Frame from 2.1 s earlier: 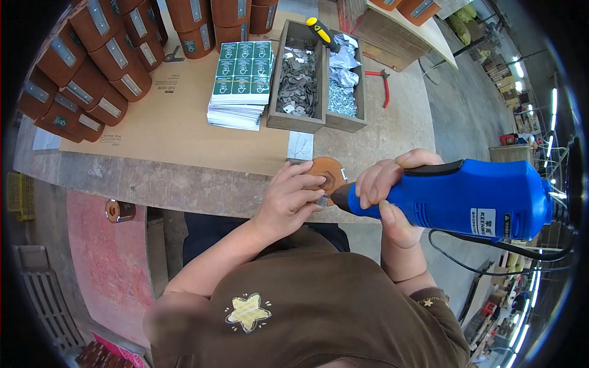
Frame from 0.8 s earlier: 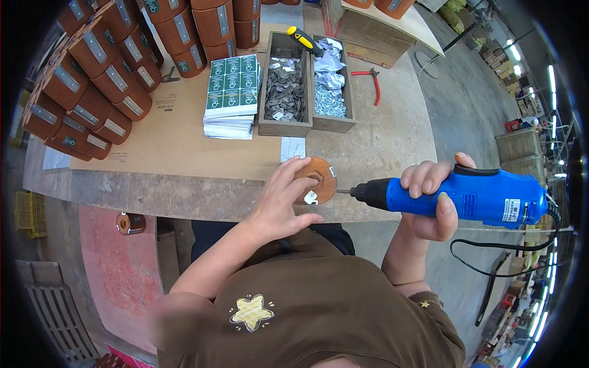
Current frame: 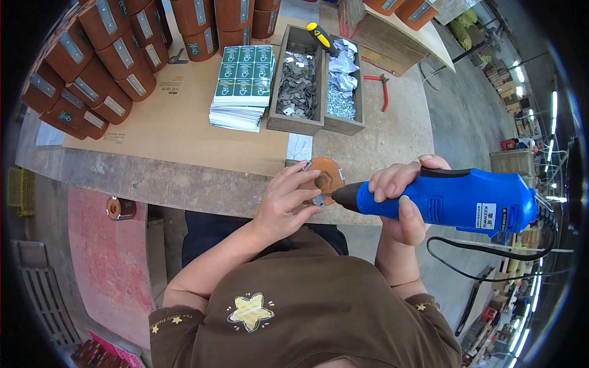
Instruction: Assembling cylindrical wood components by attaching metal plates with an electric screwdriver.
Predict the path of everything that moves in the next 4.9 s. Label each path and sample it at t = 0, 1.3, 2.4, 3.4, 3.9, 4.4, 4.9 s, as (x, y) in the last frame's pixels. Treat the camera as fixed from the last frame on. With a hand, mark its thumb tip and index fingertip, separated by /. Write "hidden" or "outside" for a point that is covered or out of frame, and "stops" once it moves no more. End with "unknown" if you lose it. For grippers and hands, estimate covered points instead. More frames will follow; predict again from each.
blue electric screwdriver: (442, 200) (427, 195) (455, 215) (455, 212) stops
left hand: (315, 208)/(315, 193) (316, 212)/(317, 190) (315, 207)/(318, 190) (315, 211)/(315, 206) (321, 206)/(318, 188) (311, 203)/(326, 192) (315, 205)/(314, 190)
right hand: (404, 201)/(431, 153) (380, 204)/(410, 151) (473, 223)/(481, 175) unknown

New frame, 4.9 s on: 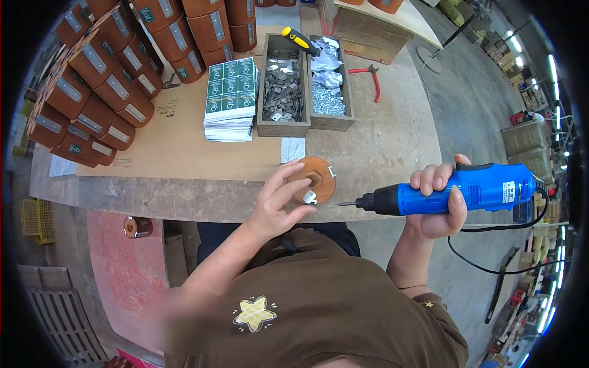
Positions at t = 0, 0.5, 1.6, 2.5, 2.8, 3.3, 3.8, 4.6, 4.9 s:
blue electric screwdriver: (449, 192) hidden (453, 194) (446, 183) (452, 186) (457, 191) (457, 190) (447, 188) (441, 181)
brown wooden cylinder: (313, 179) (313, 180) (321, 191) (304, 182) stops
left hand: (310, 204)/(305, 190) (309, 208)/(310, 195) (314, 212)/(315, 197) (295, 206)/(306, 180) (333, 103)/(332, 90) (324, 96)/(325, 99) (346, 103)/(345, 98) (331, 208)/(339, 202) (319, 211)/(323, 207)

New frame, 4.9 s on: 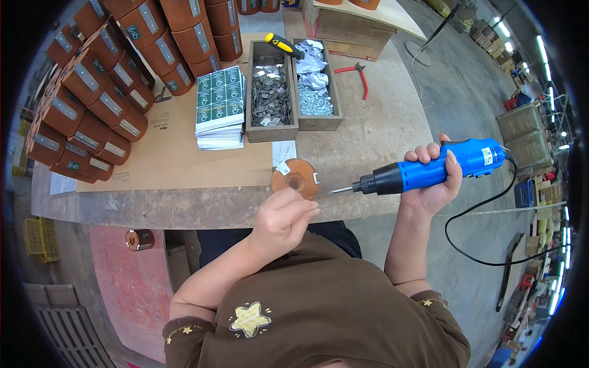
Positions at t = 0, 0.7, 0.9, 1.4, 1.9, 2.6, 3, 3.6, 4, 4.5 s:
blue electric screwdriver: (433, 170) (435, 176) (439, 175) (420, 180) (419, 184) (422, 206) (427, 180) (430, 179) (433, 183) (436, 186)
small silver screw: (334, 191) (330, 204) (339, 197) (295, 209) (291, 209) (297, 195) (301, 187) (310, 186) (313, 189) (315, 190)
left hand: (312, 210)/(315, 206) (323, 211)/(324, 209) (302, 216)/(302, 204) (296, 210)/(295, 190) (296, 211)/(294, 192) (301, 209)/(301, 196) (289, 126)/(284, 103) (260, 103)/(266, 102) stops
right hand: (452, 157)/(445, 134) (463, 169)/(454, 133) (468, 171)/(460, 136) (444, 180)/(439, 130) (433, 193)/(434, 126) (418, 238)/(438, 149) (446, 199)/(457, 124) (452, 192)/(458, 126) (454, 197)/(461, 131) (456, 199)/(464, 134)

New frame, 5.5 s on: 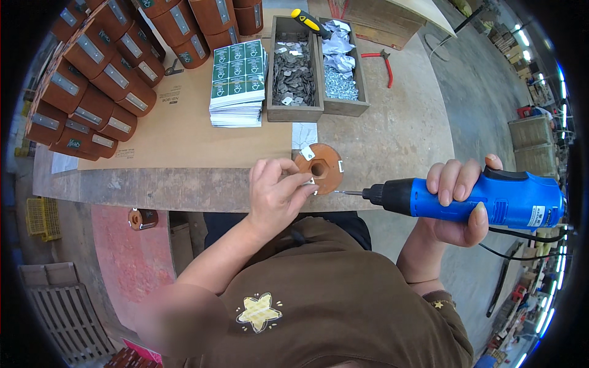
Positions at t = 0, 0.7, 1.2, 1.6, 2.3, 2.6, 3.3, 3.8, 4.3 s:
blue electric screwdriver: hidden (460, 198) (458, 198) (456, 198) (453, 197) (451, 195) (445, 197) stops
small metal plate: (310, 182) (309, 188) (325, 198) (328, 197) stops
left hand: (309, 189)/(308, 176) (303, 199)/(313, 180) (324, 206)/(323, 189) stops

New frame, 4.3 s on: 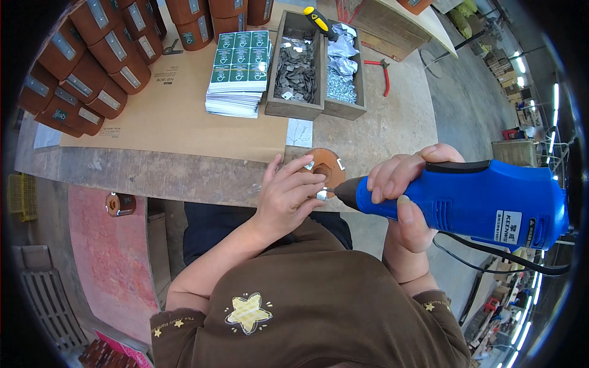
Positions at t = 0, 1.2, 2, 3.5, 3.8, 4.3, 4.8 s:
blue electric screwdriver: (451, 199) (445, 198) (464, 203) (474, 206) (473, 205) (467, 185) (467, 191)
small metal plate: (321, 195) (321, 195) hidden (305, 165) stops
left hand: (316, 201)/(320, 188) (317, 201)/(319, 189) (328, 199)/(324, 174) (337, 88)/(339, 86) (325, 125)/(325, 107) (292, 191)/(284, 165) (335, 85)/(341, 84)
right hand: (401, 204)/(430, 139) (378, 203)/(410, 145) (459, 206)/(480, 153) (477, 206)/(490, 173) (475, 205)/(488, 174) (464, 187)/(473, 151) (466, 191)/(476, 160)

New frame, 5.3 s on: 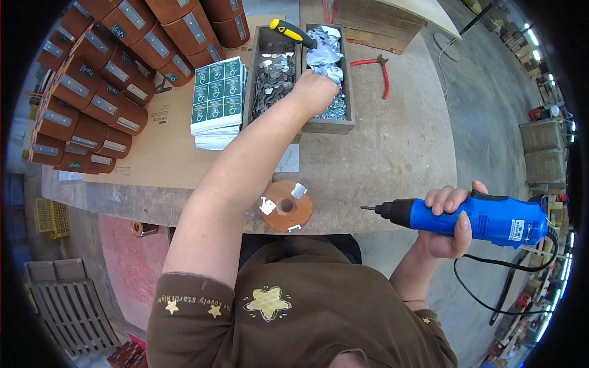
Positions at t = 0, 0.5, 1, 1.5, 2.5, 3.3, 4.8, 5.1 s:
blue electric screwdriver: (462, 217) (465, 223) (451, 244) (445, 263) (434, 316) (448, 290) (487, 266) (486, 264)
small silver screw: hidden hidden (308, 202) (306, 209) (298, 242) hidden (363, 213) (361, 214)
left hand: (325, 98)/(327, 97) (316, 135)/(326, 124) (304, 203)/(313, 173) (300, 207)/(309, 180) (305, 224)/(315, 197) (318, 214)/(335, 194) (278, 73)/(281, 72) (278, 76)/(275, 74)
right hand: (465, 217)/(480, 175) (461, 228)/(480, 179) (469, 260)/(501, 187) (461, 286)/(498, 204) (411, 336)/(487, 279) (435, 320)/(502, 247) (480, 285)/(521, 230) (482, 278)/(519, 223)

